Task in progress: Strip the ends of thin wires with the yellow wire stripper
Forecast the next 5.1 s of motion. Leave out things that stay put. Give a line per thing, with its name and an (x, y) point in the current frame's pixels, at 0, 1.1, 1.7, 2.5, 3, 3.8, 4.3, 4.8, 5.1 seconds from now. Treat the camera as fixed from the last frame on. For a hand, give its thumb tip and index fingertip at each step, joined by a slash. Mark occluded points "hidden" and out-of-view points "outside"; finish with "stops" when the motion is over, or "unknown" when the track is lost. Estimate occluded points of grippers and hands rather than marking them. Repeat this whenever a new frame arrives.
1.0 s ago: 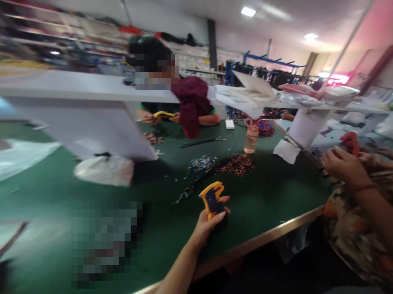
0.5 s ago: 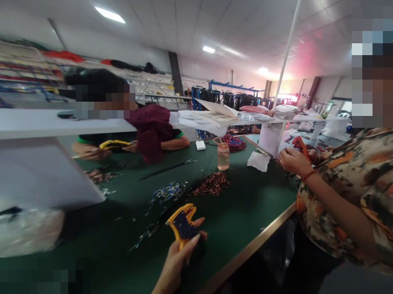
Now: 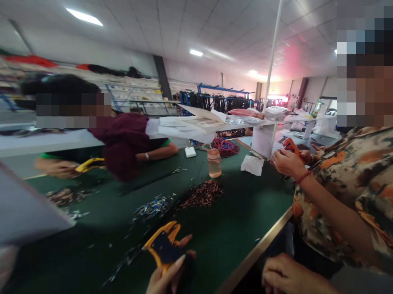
yellow and navy wire stripper: (165, 248) (150, 241) (167, 239) (171, 240) (166, 239) (175, 243) (176, 244) (165, 239) (175, 241)
thin black wire with blue tip: hidden hidden hidden (212, 214) (218, 214) (216, 224) (216, 224) (220, 211) (215, 206)
left hand: (184, 256)/(183, 240) (165, 246)/(177, 232) (177, 249)/(190, 234) (178, 257)/(190, 238) (182, 251)/(186, 239) (191, 248)/(193, 249) (193, 247)/(189, 252) (182, 248)/(187, 241) (183, 259)/(194, 244)
right hand: (258, 264)/(262, 277) (193, 235)/(191, 223) (196, 222)/(198, 227) (193, 227)/(195, 234) (197, 223)/(197, 228) (189, 232)/(187, 239) (188, 234)/(187, 240) (196, 218)/(199, 225) (198, 212)/(202, 221)

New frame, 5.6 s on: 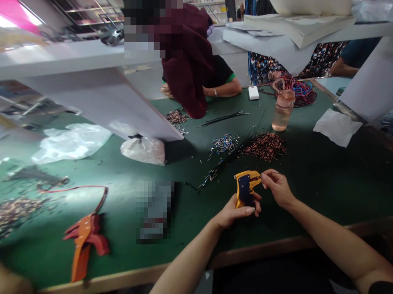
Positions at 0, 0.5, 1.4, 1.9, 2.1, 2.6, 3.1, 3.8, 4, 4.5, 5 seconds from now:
yellow and navy wire stripper: (244, 189) (245, 189) (239, 184) (231, 180) (228, 178) (233, 179) (239, 183) (236, 184) (229, 178) (243, 189) (242, 191)
thin black wire with blue tip: (281, 176) (282, 176) (287, 177) (287, 198) (287, 197) (290, 202) (272, 208) (274, 206) (292, 192) (287, 182) (285, 181)
left hand: (254, 212)/(259, 199) (256, 209)/(257, 202) (247, 205)/(254, 192) (244, 198)/(251, 181) (241, 194)/(247, 178) (247, 197)/(251, 178) (254, 204)/(255, 185) (251, 194)/(250, 194) (241, 196)/(248, 183) (249, 212)/(260, 198) (254, 209)/(258, 203)
right hand: (259, 175)/(261, 180) (262, 175)/(262, 181) (262, 174)/(262, 178) (257, 183)/(254, 186) (258, 181)/(256, 183) (262, 179)/(260, 181) (253, 189)/(251, 193) (254, 191)/(251, 195) (266, 175)/(263, 180) (261, 174)/(261, 178) (259, 177)/(260, 182)

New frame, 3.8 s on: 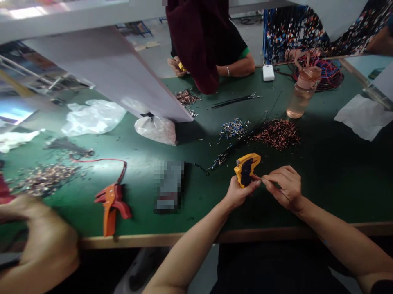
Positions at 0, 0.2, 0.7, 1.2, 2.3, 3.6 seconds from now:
yellow and navy wire stripper: (246, 171) (238, 164) (252, 175) (251, 178) (235, 164) (243, 164)
thin black wire with blue tip: (284, 196) (306, 185) (300, 174) (299, 172) (297, 173) (290, 172)
left hand: (261, 182)/(259, 181) (250, 183)/(257, 171) (257, 199)/(268, 186) (263, 197)/(267, 191) (248, 179)/(254, 170) (251, 182)/(259, 168)
right hand: (264, 179)/(261, 182) (278, 164)/(274, 169) (272, 163)/(271, 167) (271, 166)/(271, 171) (269, 165)/(266, 168) (264, 165)/(261, 166)

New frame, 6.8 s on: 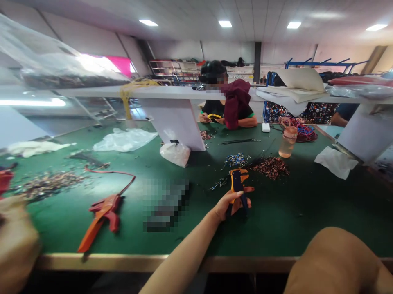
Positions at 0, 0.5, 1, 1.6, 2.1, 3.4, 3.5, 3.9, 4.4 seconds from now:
yellow and navy wire stripper: (238, 185) (230, 179) (236, 182) (233, 182) (238, 186) hidden hidden hidden (229, 175)
thin black wire with blue tip: hidden hidden (277, 194) (288, 205) hidden (256, 184) (258, 186) (256, 189) (272, 185)
left hand: (242, 192)/(252, 189) (235, 187)/(246, 183) (240, 196)/(250, 188) (239, 194)/(248, 188) (244, 199)/(251, 190) unknown

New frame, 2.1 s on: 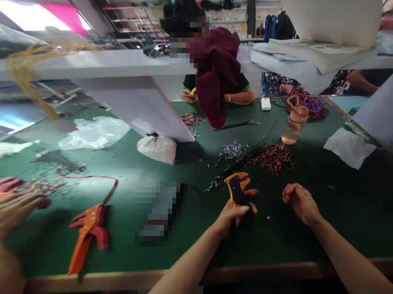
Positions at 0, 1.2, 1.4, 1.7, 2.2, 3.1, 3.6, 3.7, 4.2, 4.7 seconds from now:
yellow and navy wire stripper: (237, 189) hidden hidden hidden (224, 178) (247, 190) (249, 194) (248, 193) (248, 194) (225, 179)
thin black wire with blue tip: hidden (258, 193) (260, 194) (257, 188) (276, 185) (305, 190) (306, 191) stops
right hand: (293, 186)/(285, 196) (290, 210)/(285, 207) (283, 210)/(277, 208) (242, 216)/(241, 204) (260, 193)/(255, 200) (289, 178)/(284, 181) (288, 178)/(283, 181) stops

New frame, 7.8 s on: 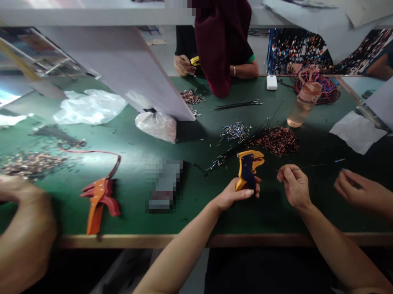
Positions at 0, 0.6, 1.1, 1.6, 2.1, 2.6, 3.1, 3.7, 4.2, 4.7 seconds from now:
yellow and navy wire stripper: (247, 168) (254, 177) (253, 176) (252, 175) (241, 164) (253, 174) (252, 173) (253, 173) (251, 175) (237, 163)
thin black wire with blue tip: (309, 166) (303, 160) (299, 161) (300, 162) (311, 166) (311, 177) (306, 186) (311, 190) (308, 189) (307, 159)
left hand: (253, 193)/(260, 181) (257, 202)/(263, 190) (259, 199)/(261, 192) (263, 192)/(251, 199) (253, 186)/(256, 176) (262, 199)/(264, 184) (261, 195)/(262, 182) (263, 197)/(263, 186) (264, 192)/(256, 195) (251, 184)/(252, 178)
right hand: (283, 167)/(280, 171) (285, 165)/(282, 170) (281, 166)/(278, 171) (281, 167)/(278, 173) (279, 169)/(278, 172) (273, 176)/(269, 180) (270, 179)/(265, 183) (269, 182)/(264, 184) (267, 182)/(263, 188) (279, 165)/(277, 177)

